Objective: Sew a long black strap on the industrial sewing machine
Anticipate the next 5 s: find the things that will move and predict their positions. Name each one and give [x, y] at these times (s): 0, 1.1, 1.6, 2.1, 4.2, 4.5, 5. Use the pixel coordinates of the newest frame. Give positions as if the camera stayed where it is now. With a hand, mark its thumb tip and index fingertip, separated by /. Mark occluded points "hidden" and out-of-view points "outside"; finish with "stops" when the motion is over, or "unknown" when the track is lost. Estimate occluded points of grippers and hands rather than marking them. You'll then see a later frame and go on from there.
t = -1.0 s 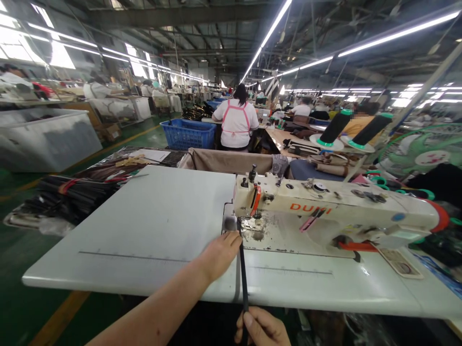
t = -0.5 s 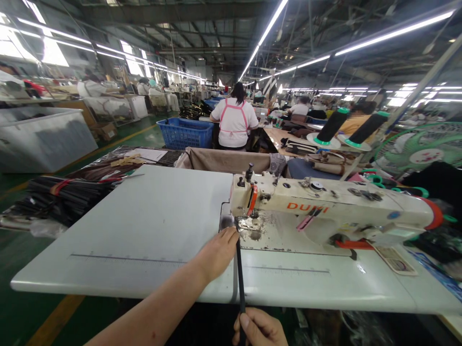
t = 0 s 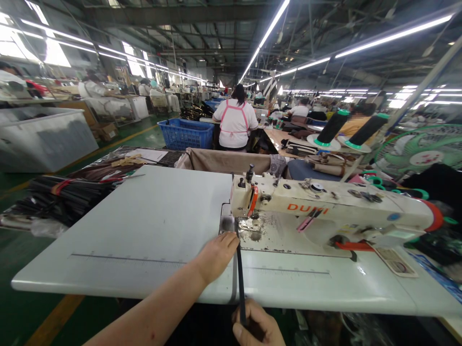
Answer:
right hand: [237, 322]/[237, 330] [241, 310]/[234, 332] [242, 310]/[235, 330] unknown

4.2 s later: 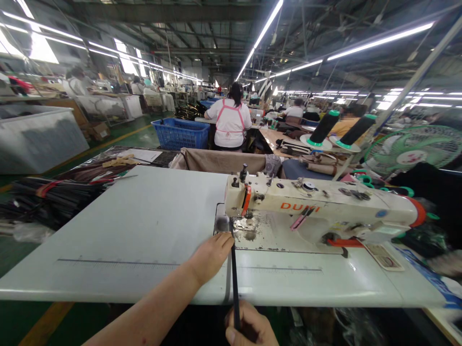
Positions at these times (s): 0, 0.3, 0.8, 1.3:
right hand: [229, 331]/[230, 337] [234, 307]/[228, 310] [234, 310]/[228, 325] [236, 308]/[230, 328]

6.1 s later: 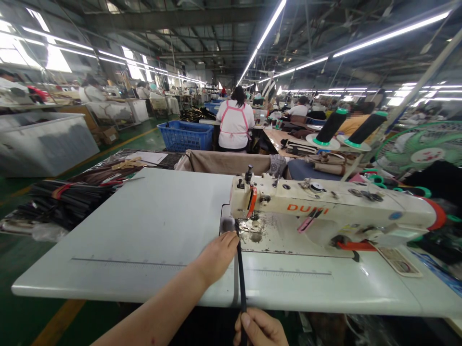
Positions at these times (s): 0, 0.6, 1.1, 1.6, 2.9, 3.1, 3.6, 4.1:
left hand: [233, 247]/[239, 241] [233, 248]/[239, 244] [233, 248]/[238, 244] [233, 249]/[238, 244] [240, 253]/[243, 251] [244, 264]/[244, 257] [235, 248]/[240, 244] [235, 249]/[239, 248]

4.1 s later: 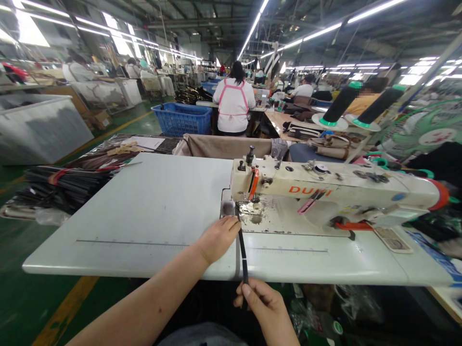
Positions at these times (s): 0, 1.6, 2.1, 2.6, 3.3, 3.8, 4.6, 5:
long black strap: [243, 253] [241, 242] [243, 238] [244, 248] stops

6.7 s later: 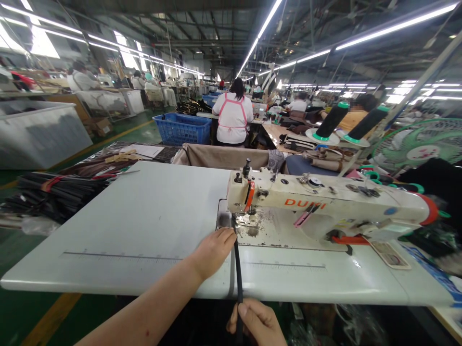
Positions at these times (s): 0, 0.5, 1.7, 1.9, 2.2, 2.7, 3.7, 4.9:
right hand: [240, 301]/[232, 326] [234, 301]/[230, 300] [238, 301]/[231, 322] [238, 303]/[231, 325] [237, 309]/[230, 331] [238, 295]/[231, 298] [238, 299]/[232, 319] [238, 303]/[229, 315]

